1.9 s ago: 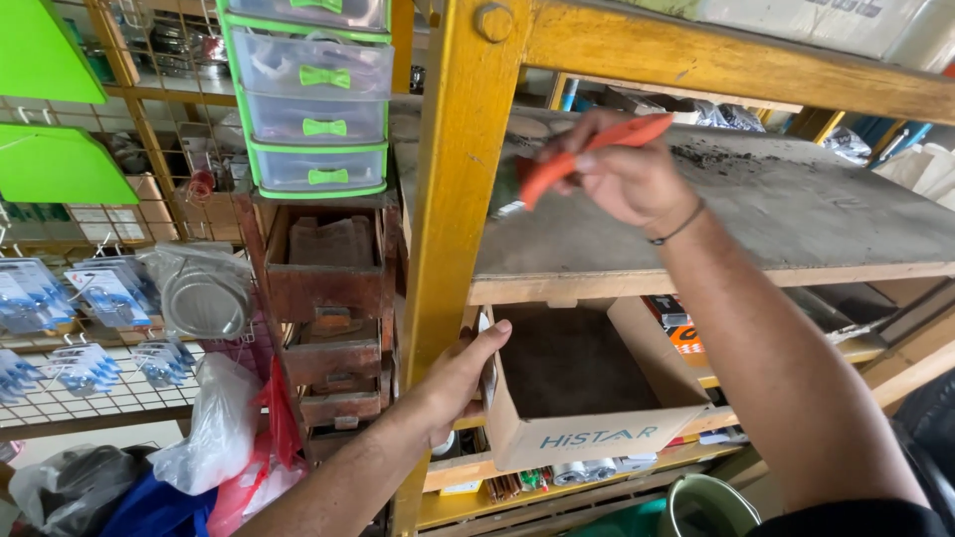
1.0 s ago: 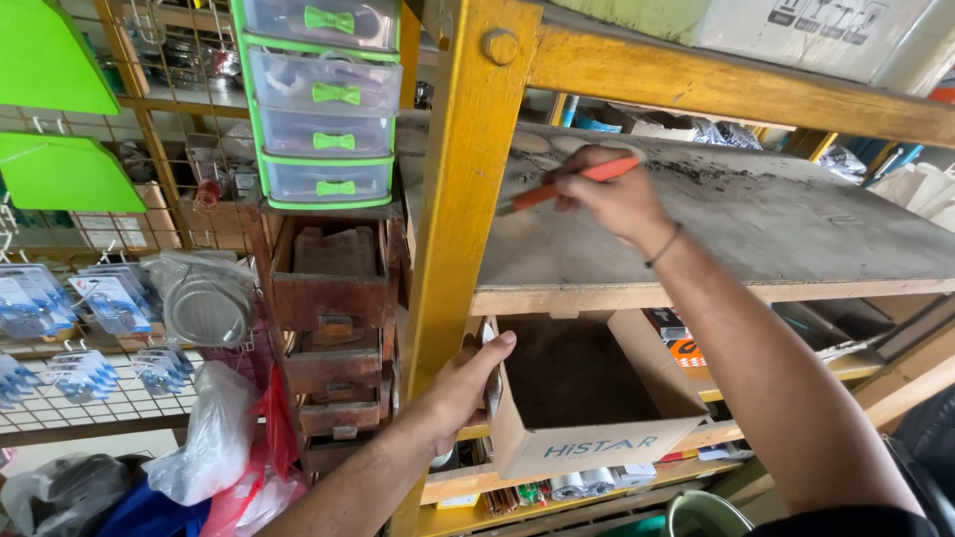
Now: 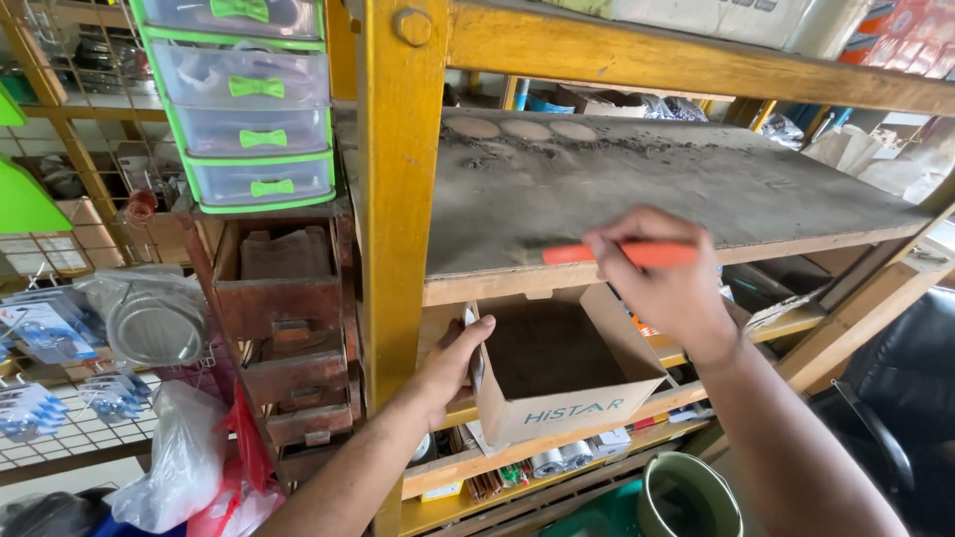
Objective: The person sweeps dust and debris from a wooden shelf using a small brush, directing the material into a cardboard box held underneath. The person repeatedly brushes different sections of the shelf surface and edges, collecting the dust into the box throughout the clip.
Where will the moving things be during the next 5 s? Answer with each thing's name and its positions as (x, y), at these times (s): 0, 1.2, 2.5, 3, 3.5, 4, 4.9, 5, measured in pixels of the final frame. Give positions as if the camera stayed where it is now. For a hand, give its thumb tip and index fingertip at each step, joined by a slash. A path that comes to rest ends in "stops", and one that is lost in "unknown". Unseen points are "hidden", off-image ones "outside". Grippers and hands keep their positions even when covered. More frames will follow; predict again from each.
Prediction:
paintbrush with orange handle: (597, 254) (626, 297) (688, 209) (747, 266) (711, 227) (720, 188) (883, 212) (870, 179)
open HiSTAR cardboard box: (560, 365) (560, 373) (594, 352) (623, 352) (667, 345) (703, 339) (766, 312) (776, 309)
left hand: (499, 310)/(463, 322) (495, 310)/(461, 322) (531, 305)/(499, 314) (556, 305)/(558, 318) (613, 293)/(566, 305) (659, 299)/(606, 313) (721, 272)/(692, 287) (733, 266)/(704, 284)
right hand: (597, 237)/(591, 240) (630, 305)/(635, 315) (690, 199)/(699, 196) (770, 261)/(761, 266) (721, 218)/(720, 217) (723, 179)/(723, 177) (890, 205)/(886, 203) (888, 170)/(889, 167)

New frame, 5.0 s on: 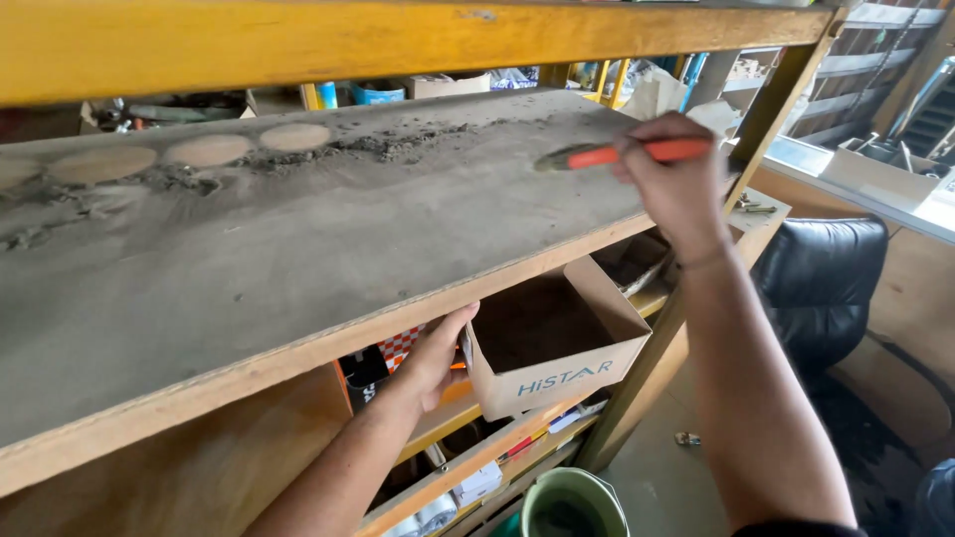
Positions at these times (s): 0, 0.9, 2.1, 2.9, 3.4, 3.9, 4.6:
paintbrush with orange handle: (612, 154) (598, 145) (725, 181) (706, 120) (676, 125) (675, 117) (676, 125)
open HiSTAR cardboard box: (552, 339) (615, 303) (665, 283) (673, 276) (678, 276) (675, 273) (689, 274)
left hand: (482, 298)/(476, 315) (554, 269)/(528, 284) (601, 257)/(594, 267) (625, 237)/(581, 259) (626, 239)/(580, 260) (628, 241)/(575, 258) (643, 239)/(582, 258)
right hand: (626, 139)/(631, 134) (605, 133)/(601, 128) (727, 169)/(726, 177) (707, 103)/(711, 97) (680, 113)/(681, 115) (676, 108)/(681, 108) (663, 129)/(680, 125)

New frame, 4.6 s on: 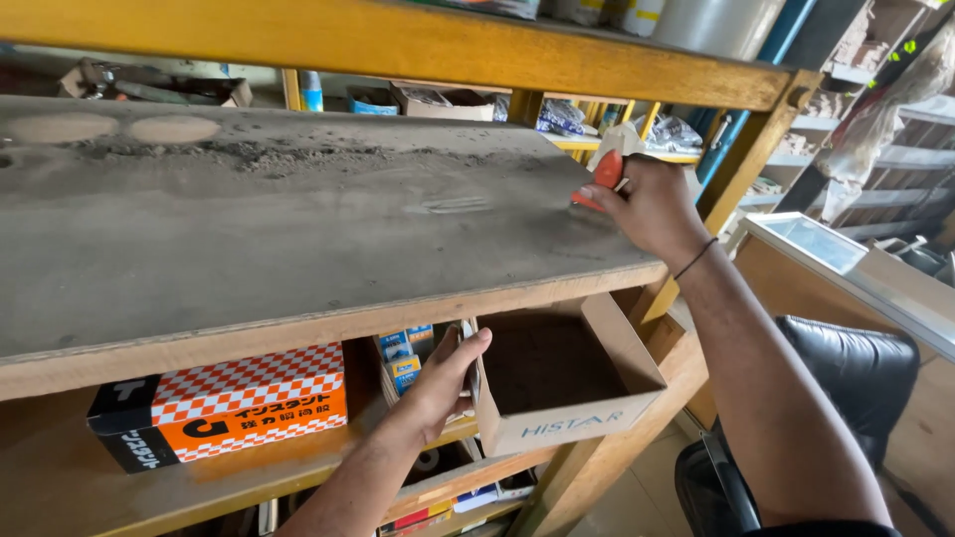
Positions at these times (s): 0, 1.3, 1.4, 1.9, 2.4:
paintbrush with orange handle: (600, 188) (470, 135) (521, 140) (369, 140) (357, 155)
open HiSTAR cardboard box: (563, 376) (391, 419) (383, 419) (357, 416) (317, 423)
left hand: (494, 321)/(456, 325) (292, 363)/(324, 359) (278, 371)/(299, 370) (263, 364)/(291, 374) (213, 370)/(252, 362)
right hand: (583, 189)/(605, 188) (469, 155)/(479, 135) (511, 135)/(522, 122) (361, 146)/(379, 134) (350, 132)/(365, 136)

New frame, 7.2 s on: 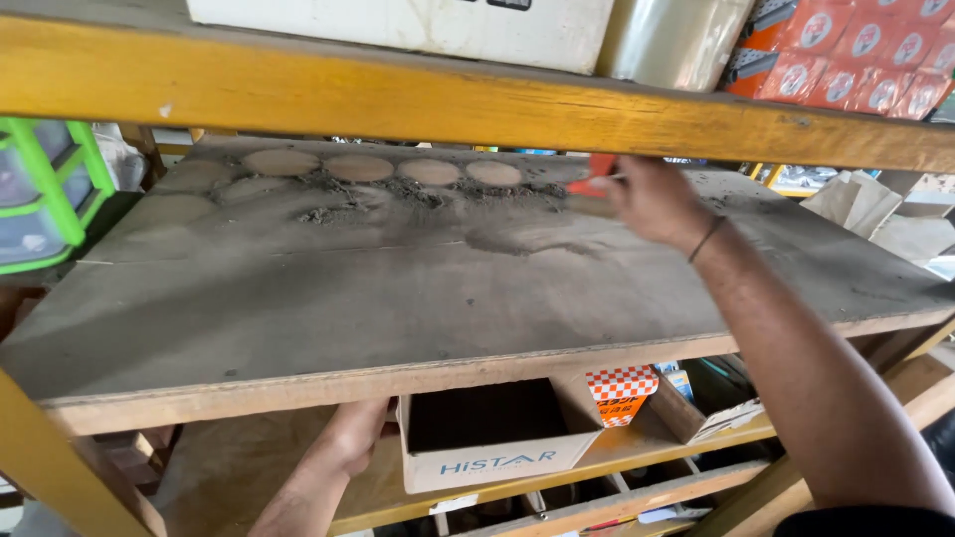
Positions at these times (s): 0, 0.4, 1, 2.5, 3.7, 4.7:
paintbrush with orange handle: (595, 182) (539, 210) (211, 174) (330, 215) (289, 197) (417, 198)
right hand: (583, 188)/(597, 176) (536, 207)/(550, 192) (226, 171)/(231, 171) (308, 221)/(331, 226) (299, 180)/(301, 181) (419, 184)/(405, 162)

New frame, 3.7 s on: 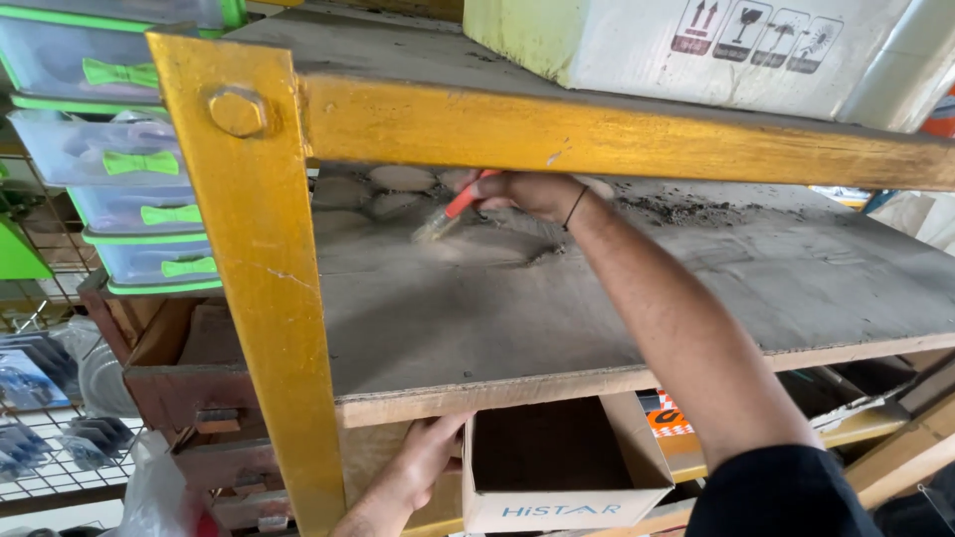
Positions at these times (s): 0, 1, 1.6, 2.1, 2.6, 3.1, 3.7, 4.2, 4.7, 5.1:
paintbrush with orange handle: (457, 206) (565, 206) (589, 200) (615, 213) (593, 207) (615, 205) (580, 207) (580, 192) (639, 175) (615, 186)
open HiSTAR cardboard box: (558, 459) (567, 460) (578, 455) (595, 453) (605, 454) (612, 442) (620, 449) (620, 448) (619, 448) (630, 450)
left hand: (472, 401)/(490, 410) (497, 396)/(486, 404) (494, 398)/(498, 404) (502, 395)/(508, 400) (529, 389)/(504, 402) (531, 380)/(512, 380) (534, 382)/(533, 383) (540, 381)/(523, 373) (531, 390)/(530, 390) (544, 391)/(521, 386)
right hand: (474, 190)/(462, 191) (572, 194)/(551, 174) (592, 186)/(576, 172) (617, 195)/(610, 208) (597, 194)/(597, 176) (606, 206)/(612, 198) (572, 205)/(574, 206) (572, 181)/(584, 193) (641, 177)/(631, 175) (616, 168)/(624, 187)

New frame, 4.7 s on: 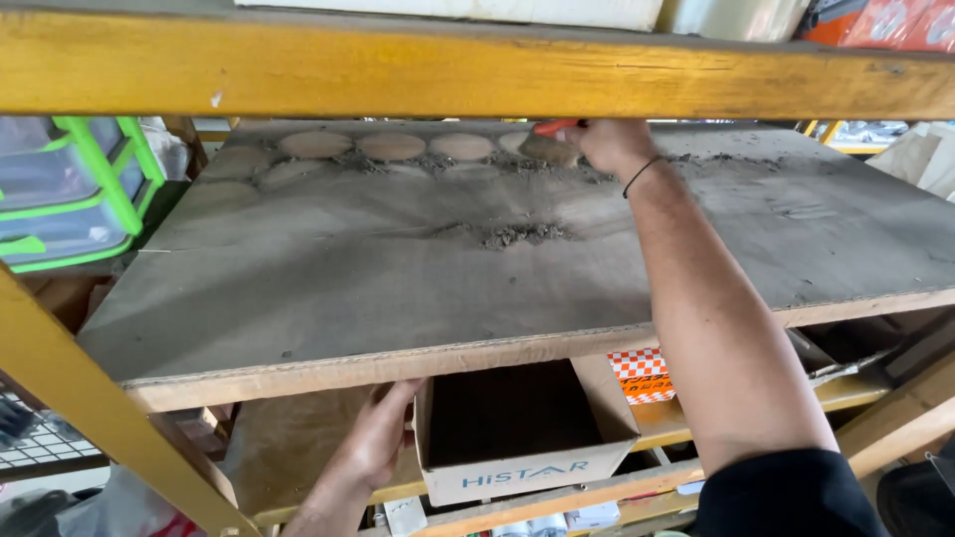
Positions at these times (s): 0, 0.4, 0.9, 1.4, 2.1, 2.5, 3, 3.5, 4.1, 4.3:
paintbrush with orange handle: (555, 133) (529, 147) (521, 161) (574, 157) (495, 174) (479, 168) (454, 163) (431, 172) (444, 197) (529, 188)
open HiSTAR cardboard box: (521, 430) (526, 432) (519, 435) (506, 431) (503, 428) (503, 433) (499, 435) (503, 434) (517, 441) (517, 445)
left hand: (423, 371)/(438, 369) (427, 373)/(427, 365) (423, 374)/(424, 368) (409, 369)/(421, 377) (407, 371)/(418, 370) (401, 372)/(415, 374) (397, 371)/(398, 363) (401, 373)/(395, 372) (416, 376)/(419, 368) (416, 380)/(425, 375)
right hand: (557, 135)/(547, 134) (527, 127)/(540, 148) (508, 141)/(520, 161) (556, 145)/(569, 162) (480, 160)/(491, 161) (470, 165)/(473, 165) (441, 165)/(433, 157) (437, 174)/(428, 170) (453, 189)/(442, 189) (533, 172)/(526, 176)

